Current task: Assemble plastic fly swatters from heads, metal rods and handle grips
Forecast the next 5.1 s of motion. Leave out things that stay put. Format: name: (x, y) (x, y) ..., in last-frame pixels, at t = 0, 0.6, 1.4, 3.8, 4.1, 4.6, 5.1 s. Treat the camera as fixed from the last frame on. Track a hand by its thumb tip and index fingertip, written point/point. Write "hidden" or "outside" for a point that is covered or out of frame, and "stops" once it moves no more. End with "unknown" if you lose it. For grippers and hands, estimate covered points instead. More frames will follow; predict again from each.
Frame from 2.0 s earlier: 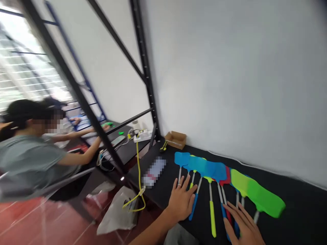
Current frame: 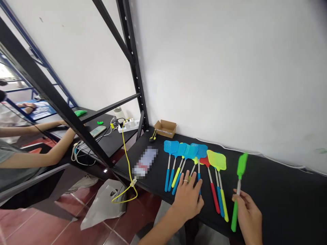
green fly swatter head: (242, 164) (266, 183) (263, 183) (253, 162) (277, 178) (270, 181) (287, 187)
green handle grip: (235, 216) (244, 230) (223, 199) (208, 180) (223, 204) (236, 210) (242, 224)
metal rod: (239, 187) (255, 205) (236, 195) (226, 173) (244, 194) (249, 198) (260, 205)
yellow fly swatter head: (217, 160) (202, 156) (198, 147) stops
metal rod: (220, 180) (200, 170) (194, 161) stops
left hand: (204, 196)/(204, 180) (205, 198)/(207, 182) (224, 202)/(220, 204) (210, 182)/(207, 181) (225, 206)/(223, 208) (239, 210)/(236, 225) (244, 214)/(246, 231)
right hand: (235, 194)/(233, 191) (245, 200)/(250, 214) (241, 187)/(234, 188) unknown

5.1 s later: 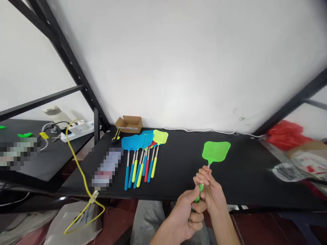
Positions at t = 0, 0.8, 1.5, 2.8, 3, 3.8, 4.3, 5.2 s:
green fly swatter head: (216, 151) (224, 164) (220, 176) (169, 173) (142, 168) (148, 189) (149, 193) (179, 172)
green handle grip: (199, 194) (172, 162) stops
metal rod: (206, 173) (219, 208) (224, 226) (185, 226) (195, 224) (192, 188) (190, 175) (195, 161)
left hand: (200, 184)/(204, 198) (172, 169)/(172, 158) (171, 170)/(171, 162) (170, 178)/(170, 173) (152, 172)/(152, 169) (155, 195)/(156, 204) (158, 200)/(159, 207) (188, 197)/(188, 195)
right hand: (208, 170)/(210, 173) (223, 185)/(218, 182) (223, 198)/(216, 203) (181, 201)/(179, 216) (186, 192)/(183, 202) unknown

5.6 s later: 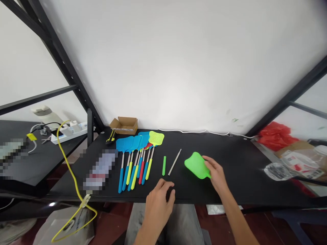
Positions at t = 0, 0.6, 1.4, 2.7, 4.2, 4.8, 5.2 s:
green fly swatter head: (197, 165) (209, 162) (209, 163) (212, 167) stops
green handle grip: (164, 165) (154, 164) (161, 161) (160, 163) stops
metal rod: (175, 162) (165, 152) (180, 166) (183, 168) (183, 172) stops
yellow fly swatter head: (156, 138) (156, 138) (156, 138) (156, 138) (205, 158) (209, 148) (194, 149)
yellow handle grip: (149, 169) (149, 169) (149, 169) (150, 162) (191, 220) hidden hidden
metal rod: (152, 152) (152, 152) (152, 152) (152, 152) (196, 190) (207, 187) (207, 191)
left hand: (173, 188)/(175, 185) (171, 161)/(168, 159) (176, 163)/(171, 160) (156, 162)/(152, 159) (190, 225)/(194, 231) (161, 169)/(163, 157) (164, 168)/(165, 163)
right hand: (205, 162)/(203, 158) (218, 164)/(216, 161) (219, 165)/(216, 163) (183, 170)/(187, 176) (203, 186)/(199, 186) (208, 174)/(202, 172) (202, 177)/(196, 169)

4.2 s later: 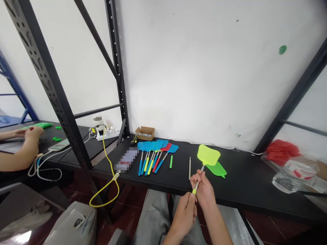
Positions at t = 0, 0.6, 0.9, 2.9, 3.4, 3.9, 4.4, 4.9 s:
yellow fly swatter head: (208, 155) (211, 152) (200, 152) (173, 158) (183, 161) (217, 167) stops
yellow handle grip: (194, 193) hidden hidden hidden (173, 163) stops
metal rod: (199, 177) (210, 180) (209, 183) (201, 178) (199, 174) (197, 171) (197, 171) (204, 169)
blue handle grip: (159, 166) (159, 166) (159, 166) (159, 166) (159, 166) (159, 166) (163, 161) (167, 160)
left hand: (193, 198)/(197, 208) (172, 163)/(174, 154) (175, 163)/(175, 160) (181, 161)/(186, 165) (191, 167)/(193, 174) (192, 170)/(196, 177) (163, 161)/(160, 159) (162, 159)/(159, 160)
right hand: (205, 170)/(202, 173) (210, 166)/(206, 167) (205, 168)/(201, 164) (197, 157)/(197, 157) (195, 164)/(197, 156) (226, 172)/(227, 168) (221, 168)/(219, 168) (203, 173)/(200, 171)

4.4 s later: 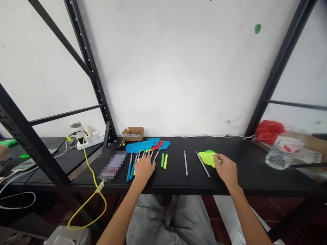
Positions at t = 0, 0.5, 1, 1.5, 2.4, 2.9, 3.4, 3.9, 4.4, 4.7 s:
metal rod: (185, 163) (185, 163) (185, 163) (185, 163) (185, 163) (185, 163) (185, 163) (183, 160) (181, 157) (181, 157)
metal rod: (203, 165) (198, 161) (192, 161) (190, 161) (191, 160) (199, 163) (187, 160) stops
blue fly swatter head: (165, 145) (165, 145) (167, 132) (179, 129) (214, 138) (207, 139) (187, 143) (195, 139) stops
blue handle grip: (153, 161) (157, 160) (161, 158) (166, 156) (199, 169) (187, 165) (176, 162) (167, 159) stops
metal rod: (157, 154) (157, 154) (160, 145) (171, 146) (204, 159) (212, 170) (201, 176) (202, 171) (206, 173) (206, 173)
left hand: (153, 161)/(151, 159) (152, 159)/(150, 160) (156, 154)/(154, 155) (167, 157)/(167, 158) (198, 172)/(204, 181) (169, 160)/(170, 151) (170, 160)/(171, 156) (186, 170)/(186, 160) (191, 174)/(189, 166) (191, 173)/(189, 166)
right hand: (215, 157)/(214, 157) (198, 165)/(195, 164) (195, 164)/(190, 164) (193, 162)/(191, 159) (208, 151)/(205, 155) (206, 155)/(203, 160) (195, 161)/(191, 167) (197, 157)/(193, 160) (199, 158)/(196, 155) (199, 158)/(195, 155)

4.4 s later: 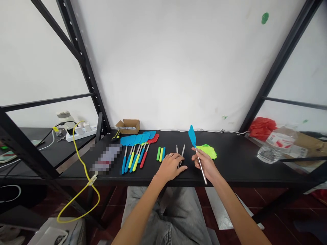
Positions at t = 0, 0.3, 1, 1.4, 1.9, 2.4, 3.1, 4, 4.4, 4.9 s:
metal rod: (182, 153) (182, 153) (185, 153) (186, 156) (186, 158) (187, 160) (186, 160) (179, 151) stops
blue fly swatter head: (192, 135) (192, 136) (192, 136) (192, 136) (191, 137) (192, 136) (189, 137) (197, 137) stops
left hand: (187, 167)/(185, 160) (187, 167)/(185, 160) (186, 166)/(184, 160) (185, 167)/(185, 163) (180, 165)/(185, 164) (182, 169)/(187, 168) (183, 167)/(186, 166) (181, 162)/(182, 159) stops

